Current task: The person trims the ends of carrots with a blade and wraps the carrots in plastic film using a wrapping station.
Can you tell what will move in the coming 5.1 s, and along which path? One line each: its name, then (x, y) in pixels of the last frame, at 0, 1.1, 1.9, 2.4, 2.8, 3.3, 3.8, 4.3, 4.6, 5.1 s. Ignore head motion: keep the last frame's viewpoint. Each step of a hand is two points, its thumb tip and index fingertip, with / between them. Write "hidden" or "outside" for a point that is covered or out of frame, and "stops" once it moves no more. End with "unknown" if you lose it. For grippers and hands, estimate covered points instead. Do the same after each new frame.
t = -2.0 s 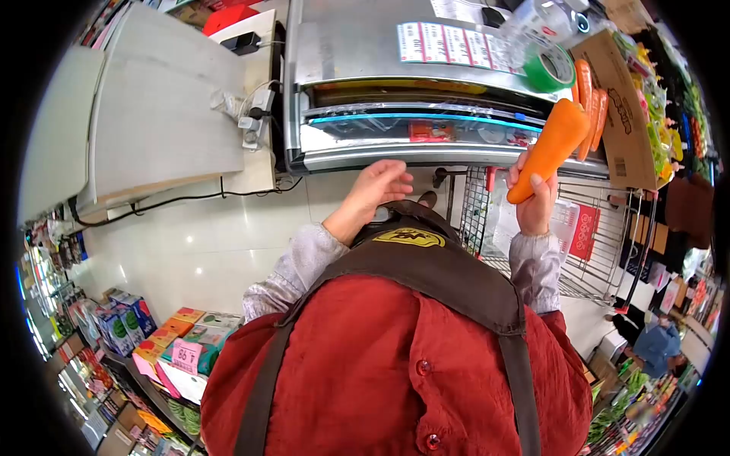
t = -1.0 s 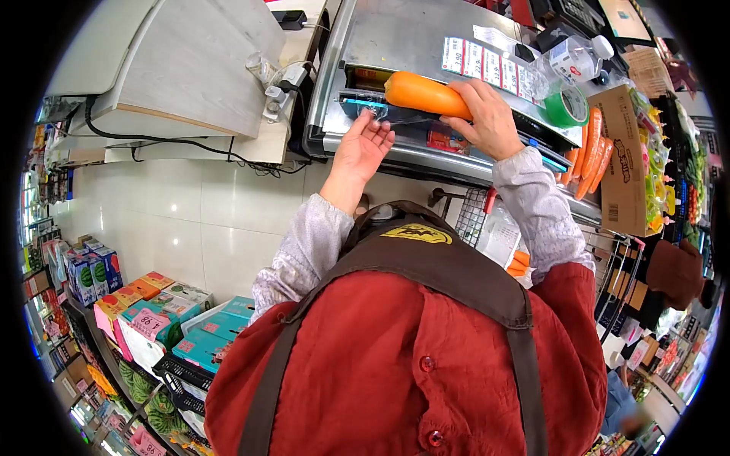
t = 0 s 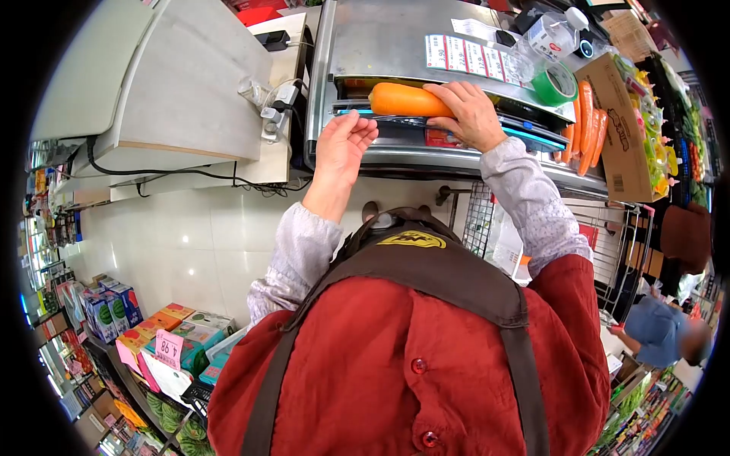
large orange carrot: (416, 101) (418, 99) (421, 95) (439, 98) (440, 97) (431, 95) (452, 104) (427, 196) (411, 180) (418, 171)
clear plastic wrapping film: (397, 120) (397, 114) (408, 103) (428, 104) (430, 101) (418, 103) (432, 119) (417, 144) (414, 138) (417, 133)
left hand: (353, 113)/(353, 117) (355, 93)/(357, 93) (419, 112)/(422, 78) (421, 112)/(423, 77) (421, 110)/(423, 77) (417, 112)/(418, 76) (439, 124)/(418, 89) (420, 181)/(403, 173) (383, 157)/(367, 156) (393, 165)/(396, 153)
right hand: (433, 120)/(429, 86) (436, 119)/(436, 89) (440, 103)/(438, 82) (473, 123)/(492, 106) (494, 93)/(496, 94) (447, 110)/(465, 88) (480, 126)/(495, 103) (447, 207)/(463, 190) (447, 187)/(457, 180) (444, 177)/(452, 169)

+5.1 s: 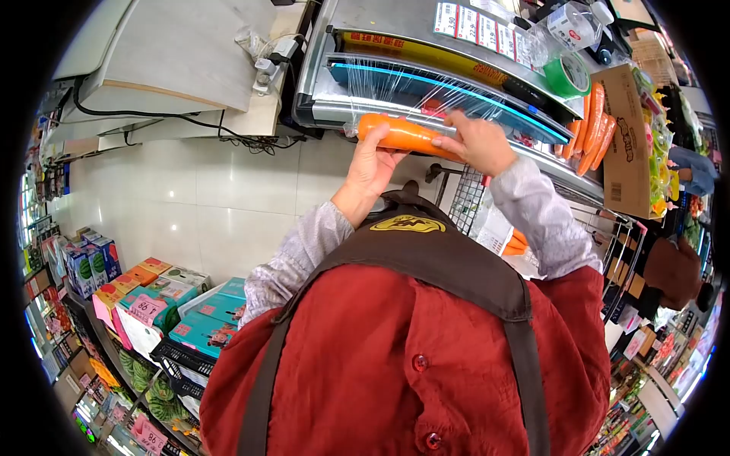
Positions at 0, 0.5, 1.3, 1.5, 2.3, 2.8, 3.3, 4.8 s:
large orange carrot: (408, 136) (413, 121) (414, 98) (416, 96) (433, 95) (416, 125) (412, 124) (321, 175)
clear plastic wrapping film: (415, 103) (419, 91) (388, 77) (386, 74) (379, 64) (391, 93) (388, 92) hidden
left hand: (383, 124)/(388, 114) (391, 115)/(391, 111) (411, 90)/(410, 89) (415, 85)/(411, 82) (437, 74)/(418, 72) (413, 110)/(402, 107) (410, 109)/(404, 105) (331, 156)/(314, 160)
right hand: (435, 145)/(445, 139) (424, 143)/(423, 109) (428, 121)/(423, 85) (435, 110)/(430, 83) (437, 69)/(434, 63) (424, 98)/(420, 56) (418, 96)/(423, 60) (418, 86)/(414, 60)

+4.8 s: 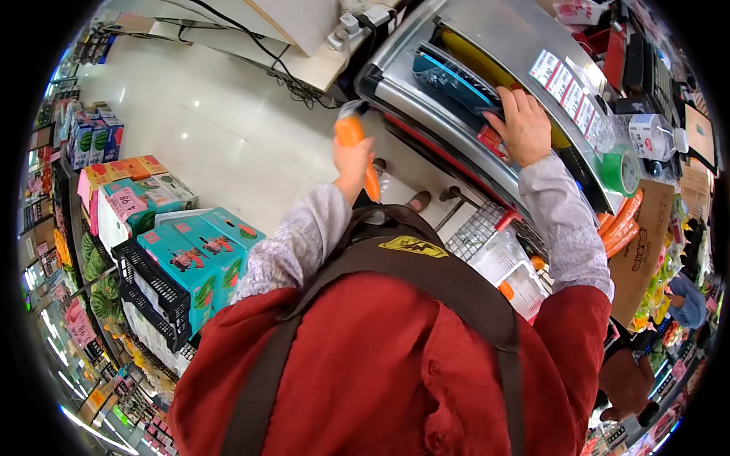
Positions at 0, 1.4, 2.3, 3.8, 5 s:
large orange carrot: (356, 150) (380, 104) (389, 118) (429, 138) (398, 61)
left hand: (375, 137)/(356, 134) (407, 122)/(392, 87) (405, 137)/(390, 98) (444, 159)/(443, 89) (414, 25)/(418, 16)
right hand: (491, 114)/(500, 90) (404, 111)/(416, 96) (418, 134)/(431, 119) (460, 92)/(446, 107) (460, 147)/(476, 98)

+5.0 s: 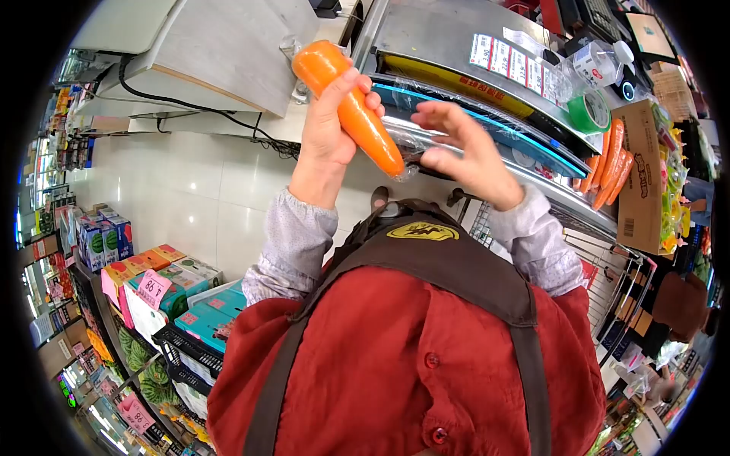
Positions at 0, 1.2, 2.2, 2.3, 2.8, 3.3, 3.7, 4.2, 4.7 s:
large orange carrot: (348, 106) (386, 104) (475, 118) (506, 133) (619, 201) (637, 176) (634, 165) (635, 196) (620, 211)
left hand: (347, 72)/(349, 61) (360, 55)/(381, 58) (504, 115)/(494, 101) (535, 141)/(526, 130) (561, 227)/(555, 220) (544, 201)/(535, 200) (546, 206)/(539, 205) (542, 203)/(535, 203) (547, 212)/(539, 212)
right hand: (422, 156)/(422, 109) (443, 139)/(438, 131) (467, 167)/(483, 153) (489, 172)/(508, 166) (599, 214)/(606, 219) (629, 182)/(630, 195) (625, 171)/(631, 182) (628, 206)/(633, 210) (614, 217)/(617, 226)

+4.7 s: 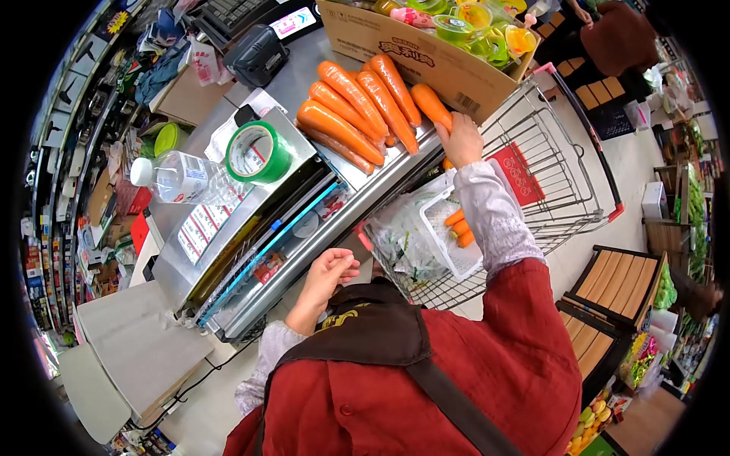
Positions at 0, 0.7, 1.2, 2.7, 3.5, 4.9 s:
large orange carrot: (435, 109) (449, 127) stops
large orange carrot: (455, 217) (455, 217) (471, 206) (322, 317) (317, 342) (458, 336)
left hand: (348, 256)/(351, 254) (367, 253)/(369, 254) (376, 267)/(375, 268) (342, 334)/(322, 299) (331, 354)/(315, 328) (467, 342)/(461, 319)
right hand: (437, 124)/(453, 121) (503, 166)/(501, 177) (455, 207)/(460, 218) (349, 347)/(352, 343) (341, 340)/(346, 337) (426, 343)/(427, 340)

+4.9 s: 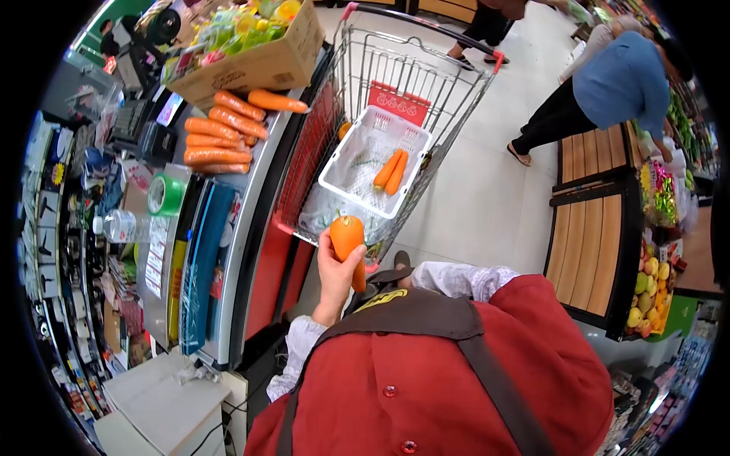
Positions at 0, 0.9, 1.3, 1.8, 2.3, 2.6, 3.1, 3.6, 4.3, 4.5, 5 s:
large orange carrot: (349, 245) (319, 262) (315, 278) (303, 273) (309, 272) (311, 271) (315, 268) (307, 248) (259, 263) (243, 289) (219, 322)
small dark knife: hidden (339, 217) (340, 240) (354, 242) (328, 256) (328, 252) (333, 246) (359, 215) (331, 245) (297, 214) (197, 167)
left hand: (363, 247)/(344, 228) (336, 275)/(334, 249) (326, 288)/(331, 266) (320, 272)/(312, 252) (328, 273)/(321, 255) (329, 272)/(326, 252) (331, 267)/(330, 251) (326, 262)/(315, 236) (229, 260)/(243, 244) (213, 291)/(224, 275) (193, 332)/(202, 317)
right hand: (389, 292)/(393, 290) (335, 221)/(337, 222) (340, 240)/(342, 241) (356, 251)/(350, 254) (340, 263)/(334, 254) (343, 257)/(336, 250) (345, 250)/(343, 245) (358, 218)/(360, 215) (334, 244)/(330, 245) (297, 207)/(296, 216) (193, 158)/(197, 164)

